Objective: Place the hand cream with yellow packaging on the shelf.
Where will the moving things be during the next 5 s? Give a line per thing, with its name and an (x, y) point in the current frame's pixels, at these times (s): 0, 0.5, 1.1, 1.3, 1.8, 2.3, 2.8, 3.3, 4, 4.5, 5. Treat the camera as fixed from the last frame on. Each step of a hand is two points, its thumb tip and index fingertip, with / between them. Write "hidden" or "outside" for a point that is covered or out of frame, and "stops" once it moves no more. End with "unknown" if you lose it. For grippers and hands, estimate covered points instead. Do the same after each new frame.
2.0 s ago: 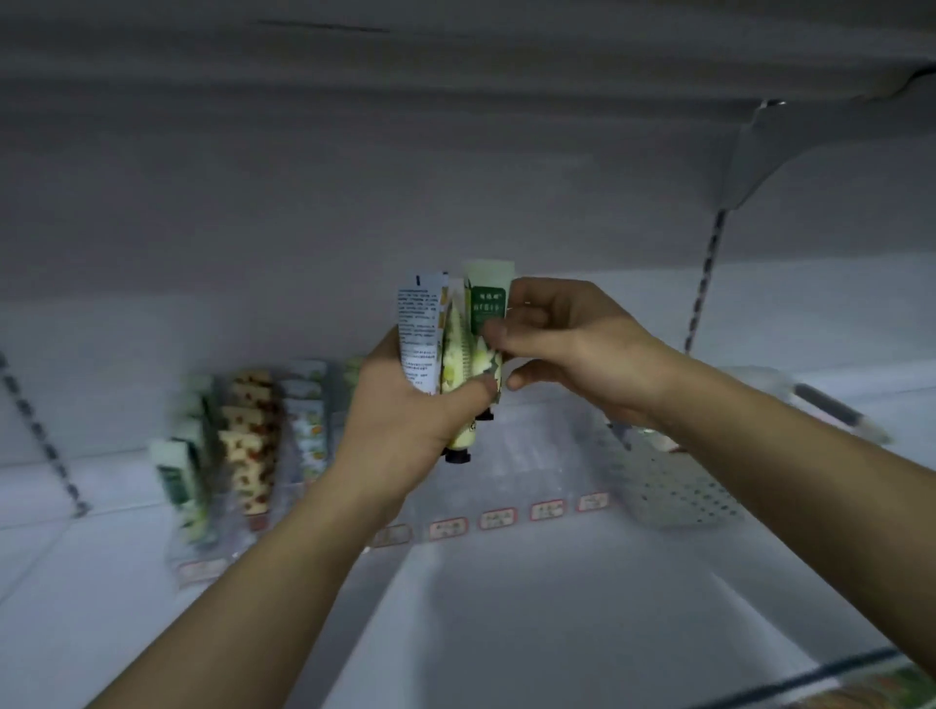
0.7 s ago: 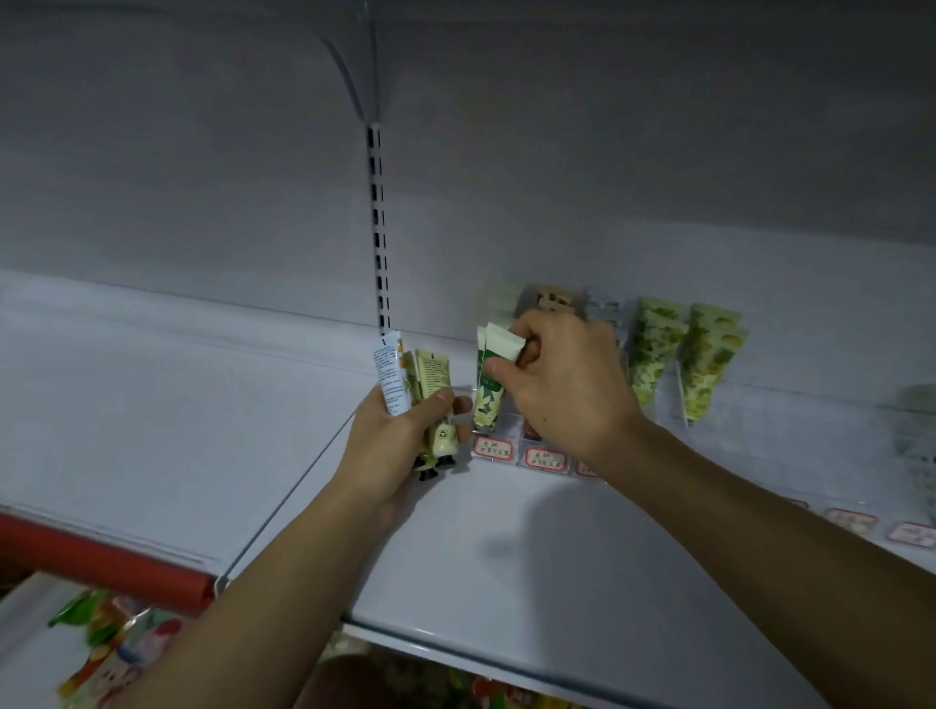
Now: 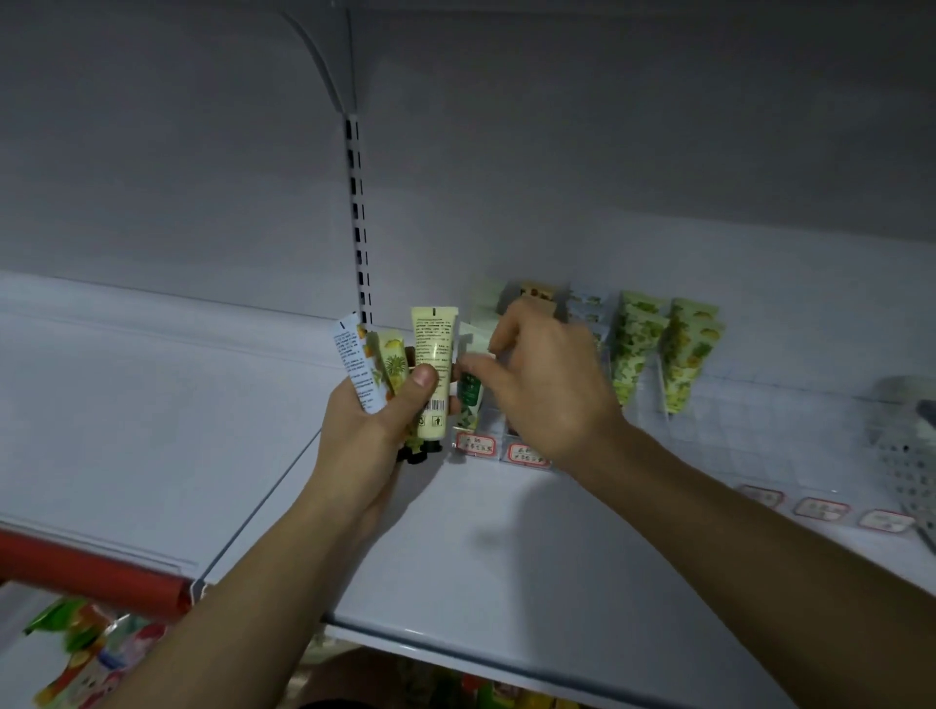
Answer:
green fruit-pattern hand cream tube: (433, 373) (617, 355) (760, 312) (712, 334) (639, 368) (635, 375) (660, 352) stops
yellow pineapple-pattern hand cream tube: (395, 368) (571, 347) (598, 365) (596, 368) (584, 359) (601, 363) (706, 345) (700, 373) (708, 374) stops
light blue orange-pattern hand cream tube: (361, 365) (536, 342) (564, 341) (560, 348) (535, 338) (559, 360) (589, 375) (600, 385) (652, 402) (636, 402) (677, 376)
left hand: (433, 371)/(439, 354) (594, 359)/(589, 364) (612, 355)/(618, 346) (607, 365)/(610, 342) (586, 330)/(591, 335) (608, 398)/(618, 370) (640, 397)/(632, 371) (639, 413)/(631, 392) (636, 435)/(654, 408) (632, 430)/(643, 389) (620, 394)/(653, 390)
right hand: (461, 345)/(496, 356) (658, 315)/(647, 296) (794, 284)/(779, 303) (744, 303)/(732, 313) (622, 346)/(660, 362) (620, 356)/(663, 375) (727, 309)/(719, 327) (684, 358)/(716, 354) (667, 359)/(656, 346) (658, 366)/(666, 385) (721, 323)/(714, 359)

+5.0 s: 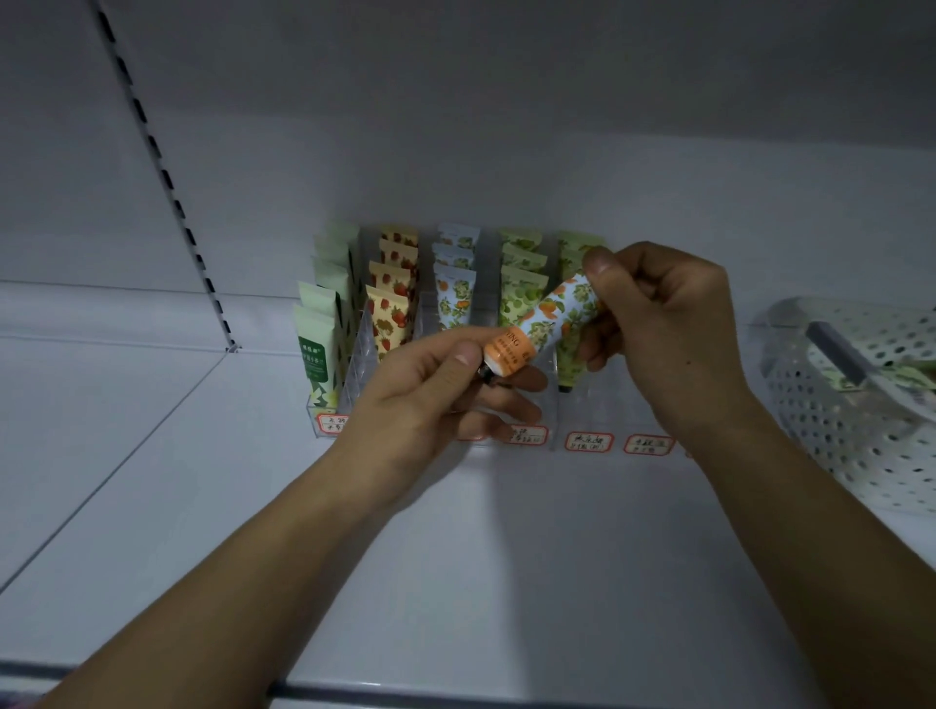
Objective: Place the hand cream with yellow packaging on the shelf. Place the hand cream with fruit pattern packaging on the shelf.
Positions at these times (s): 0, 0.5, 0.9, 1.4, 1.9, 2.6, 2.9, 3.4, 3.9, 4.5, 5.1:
light blue orange-pattern hand cream tube: (541, 323) (538, 321) (504, 301) (449, 330) (448, 339) (459, 318) stops
light blue orange-pattern hand cream tube: hidden hidden hidden hidden hidden hidden hidden hidden outside outside (929, 227)
left hand: (479, 352)/(521, 342) (485, 379)/(511, 330) (419, 416)/(446, 376) (433, 462)/(462, 406) (435, 467)/(458, 409) (855, 432)/(897, 362) outside outside outside outside outside
right hand: (594, 255)/(588, 298) (592, 257)/(588, 301) (523, 227)/(534, 261) (417, 270)/(463, 259) (436, 317)/(474, 268) outside outside outside outside outside outside

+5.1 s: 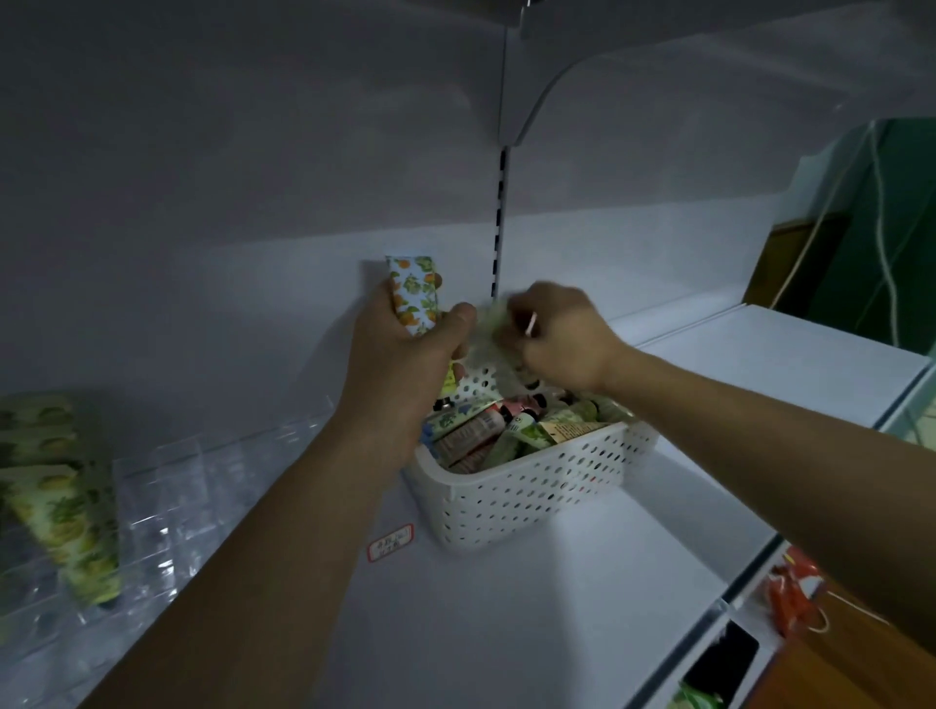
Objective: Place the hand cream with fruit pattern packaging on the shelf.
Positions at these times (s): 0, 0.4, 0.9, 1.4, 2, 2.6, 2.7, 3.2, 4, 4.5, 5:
light blue orange-pattern hand cream tube: (415, 297) (416, 294) (381, 272) (362, 274) outside outside outside outside outside outside outside
yellow pineapple-pattern hand cream tube: (448, 377) (443, 297) (415, 276) (399, 274) hidden hidden hidden hidden outside outside outside
blueberry-pattern hand cream tube: (490, 333) (438, 275) (410, 261) (391, 278) (36, 381) outside outside outside (54, 498) (94, 436) (181, 434)
blueberry-pattern hand cream tube: (456, 417) (456, 417) (450, 420) (457, 314) (166, 305) (149, 351) (166, 369) (165, 419) (78, 415) stops
left hand: (464, 305)/(449, 282) (471, 327)/(454, 301) (449, 301)/(424, 289) (428, 321)/(409, 310) (137, 420)/(95, 411) outside outside outside outside outside outside
right hand: (498, 332)/(510, 345) (498, 355)/(475, 351) (478, 417)/(464, 403) (499, 281)/(484, 265) (166, 321)/(217, 241) (147, 339)/(158, 359) (171, 363)/(172, 380) (158, 423)/(205, 431) (99, 444)/(82, 468) (117, 398)/(98, 422) (168, 423)/(207, 419)

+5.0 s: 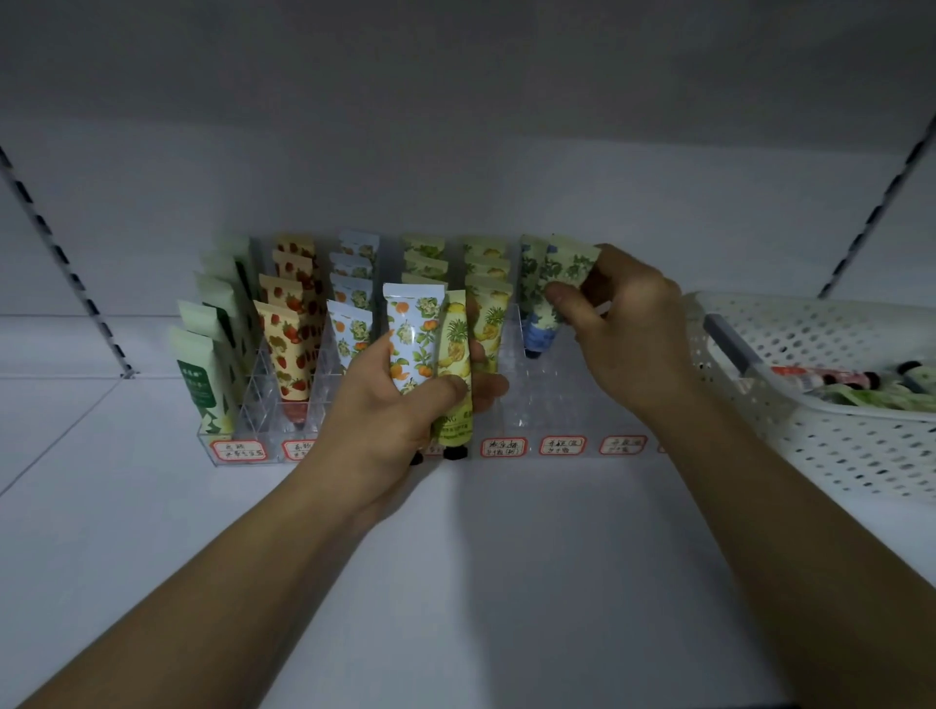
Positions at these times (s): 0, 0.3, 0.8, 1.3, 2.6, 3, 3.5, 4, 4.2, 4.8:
light blue orange-pattern hand cream tube: (414, 344) (412, 342) (403, 331) (381, 336) (353, 371) (345, 385) (348, 376) stops
yellow pineapple-pattern hand cream tube: (455, 368) (454, 365) (497, 332) (496, 348) stops
blueberry-pattern hand cream tube: (554, 295) (543, 311) (546, 307) stops
left hand: (467, 385)/(477, 339) (463, 378)/(476, 329) (465, 343)/(464, 324) (381, 315)/(429, 332) (314, 464)/(337, 419) (313, 469)/(343, 437) (380, 471)/(399, 460) (752, 391)/(772, 387) (887, 334)/(911, 329) outside/(891, 278)
right hand: (552, 283)/(571, 290) (534, 308)/(575, 320) (490, 290)/(492, 293) (481, 346)/(498, 339) (341, 350)/(390, 360) (325, 362)/(375, 363) (482, 367)/(535, 398) outside/(927, 336) outside/(932, 335) (934, 309)/(915, 292)

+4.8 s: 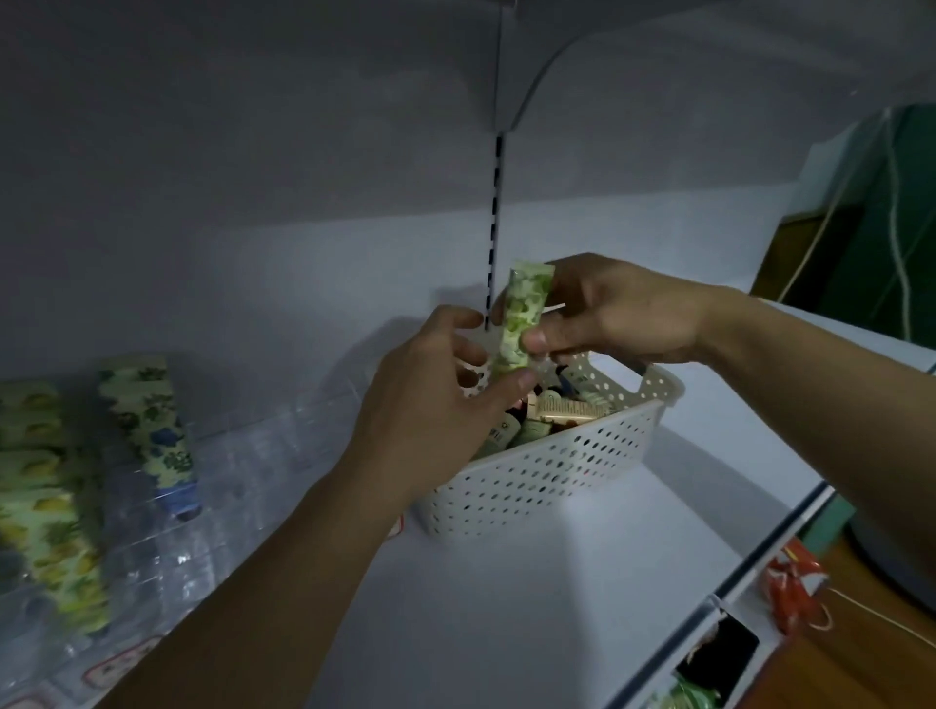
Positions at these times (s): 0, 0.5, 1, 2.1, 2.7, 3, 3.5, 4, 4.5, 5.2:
green fruit-pattern hand cream tube: (522, 317) (435, 299) (369, 284) (418, 293) (333, 238) (23, 309) outside outside outside outside
blueberry-pattern hand cream tube: (500, 434) (487, 425) (490, 300) (448, 352) (376, 308) (121, 455) outside outside outside outside
strawberry-pattern hand cream tube: (567, 409) (567, 409) (567, 409) (469, 297) (403, 240) (239, 344) outside outside outside outside
yellow pineapple-pattern hand cream tube: hidden hidden (522, 423) (522, 423) (470, 252) (155, 308) outside outside outside outside
left hand: (531, 371)/(492, 322) (464, 327)/(442, 348) (475, 297)/(426, 316) (486, 342)/(477, 331) (441, 287)/(424, 304) (264, 410)/(240, 400) outside outside outside outside
right hand: (524, 344)/(509, 331) (512, 416)/(490, 401) (523, 284)/(495, 301) (521, 363)/(481, 338) (486, 240)/(475, 265) (278, 272)/(270, 297) outside/(38, 498) outside/(12, 495) (6, 613)/outside outside

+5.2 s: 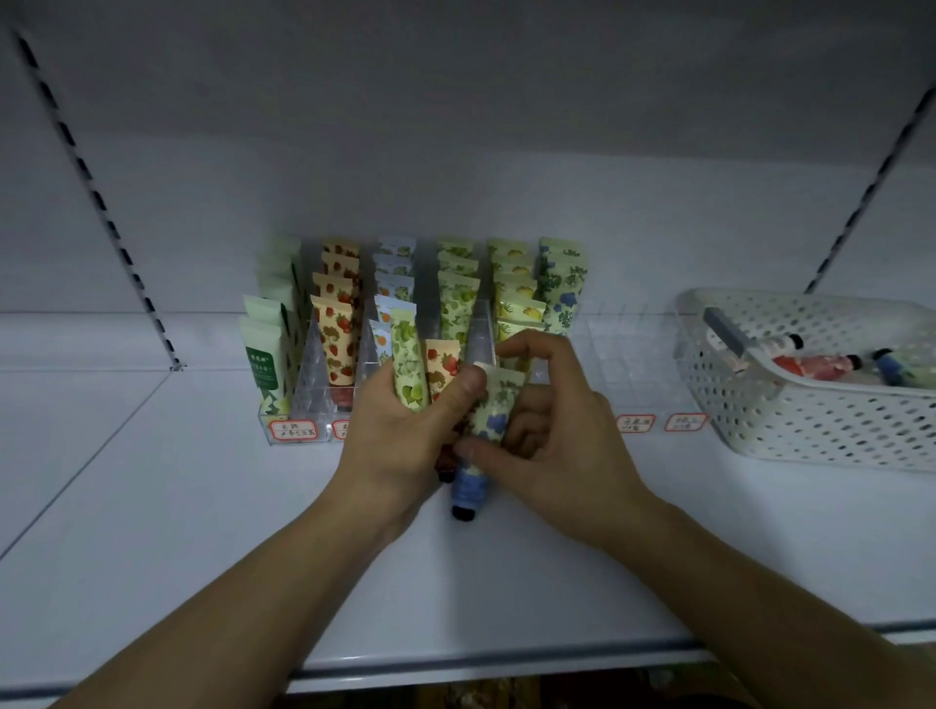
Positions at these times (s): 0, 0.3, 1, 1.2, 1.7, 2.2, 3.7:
green fruit-pattern hand cream tube: (408, 358) (445, 369) (455, 377) (459, 380) (434, 374) (260, 400) (455, 316)
blueberry-pattern hand cream tube: (487, 431) (603, 301) (565, 321) (565, 324) (564, 310) (564, 310) hidden
strawberry-pattern hand cream tube: (443, 383) (476, 400) (484, 400) (498, 410) (496, 408) (330, 349) (331, 367)
left hand: (483, 369)/(476, 368) (499, 389)/(491, 386) (507, 405)/(513, 373) (515, 422)/(513, 387) (492, 409)/(489, 374) (304, 400)/(299, 431) (434, 455)/(458, 416)
right hand: (457, 444)/(499, 356) (606, 294)/(634, 242) (575, 286)/(582, 270) (571, 300)/(583, 280) (499, 367)/(498, 356) (316, 313)/(328, 309) (459, 273)/(479, 278)

